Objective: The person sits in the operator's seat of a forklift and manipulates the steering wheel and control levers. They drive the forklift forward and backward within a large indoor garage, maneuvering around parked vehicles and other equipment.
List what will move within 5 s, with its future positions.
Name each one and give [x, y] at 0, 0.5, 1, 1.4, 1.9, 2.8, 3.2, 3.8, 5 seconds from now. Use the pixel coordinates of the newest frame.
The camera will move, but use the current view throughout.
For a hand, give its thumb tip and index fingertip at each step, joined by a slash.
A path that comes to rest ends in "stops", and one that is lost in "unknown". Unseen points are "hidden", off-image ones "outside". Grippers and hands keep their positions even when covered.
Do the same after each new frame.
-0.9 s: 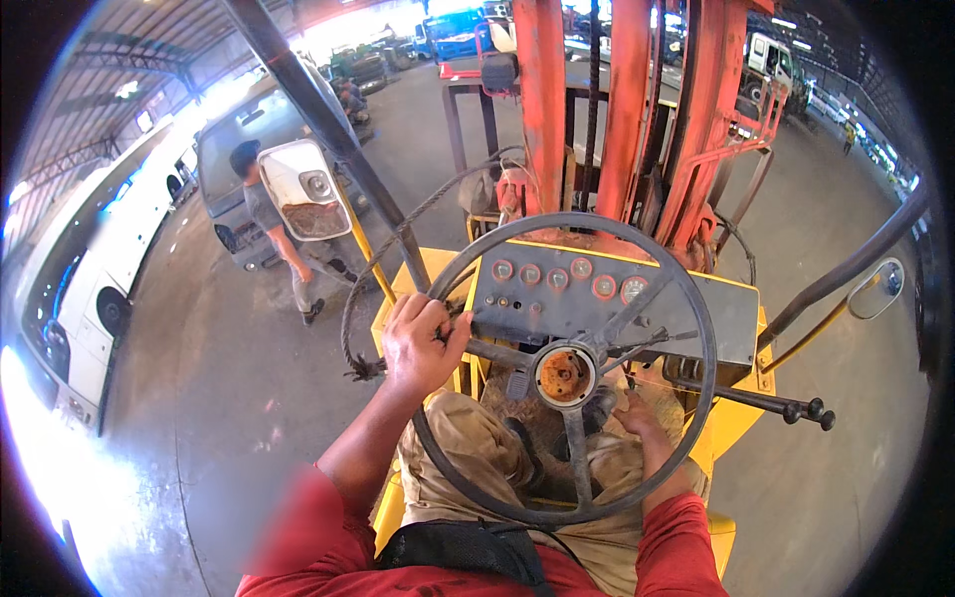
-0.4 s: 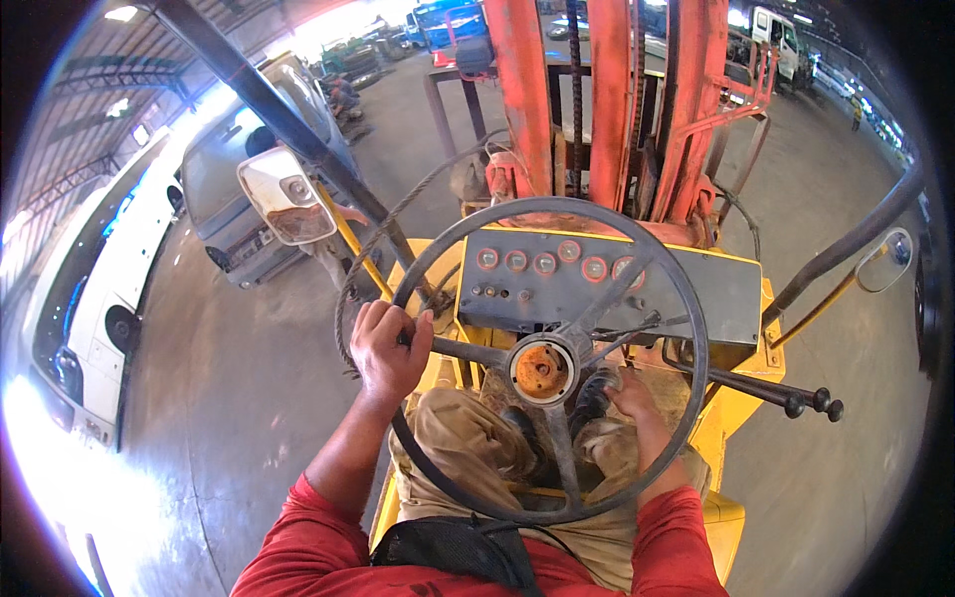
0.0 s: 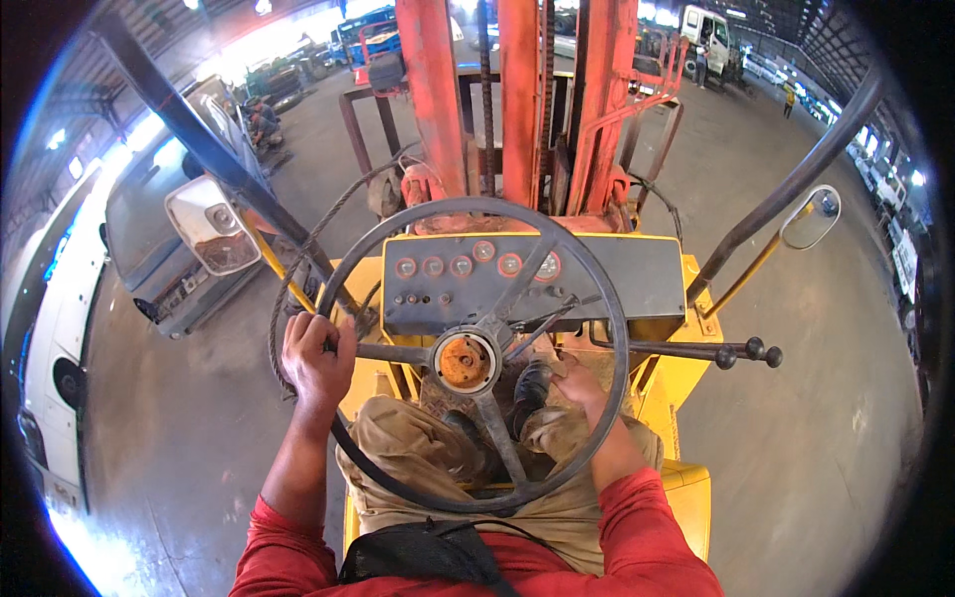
black steering wheel: [466, 360] [469, 360] [473, 357] [477, 355] [480, 347] [485, 342] [472, 358] [481, 357] [484, 341]
left hand: [345, 321]/[330, 343] [359, 288]/[342, 310] [377, 261]/[361, 280] [414, 220]/[401, 229] [517, 188]/[501, 192] [627, 248]/[612, 246] [617, 252]/[599, 250] [617, 255]/[601, 252] [635, 264]/[623, 258]
right hand: [547, 374]/[563, 352] [611, 370]/[616, 352] [724, 329]/[729, 319] [703, 307]/[711, 306] [703, 303]/[711, 302] [701, 305]/[709, 305] [689, 306]/[699, 307] [691, 306]/[699, 310] [705, 297]/[712, 298]

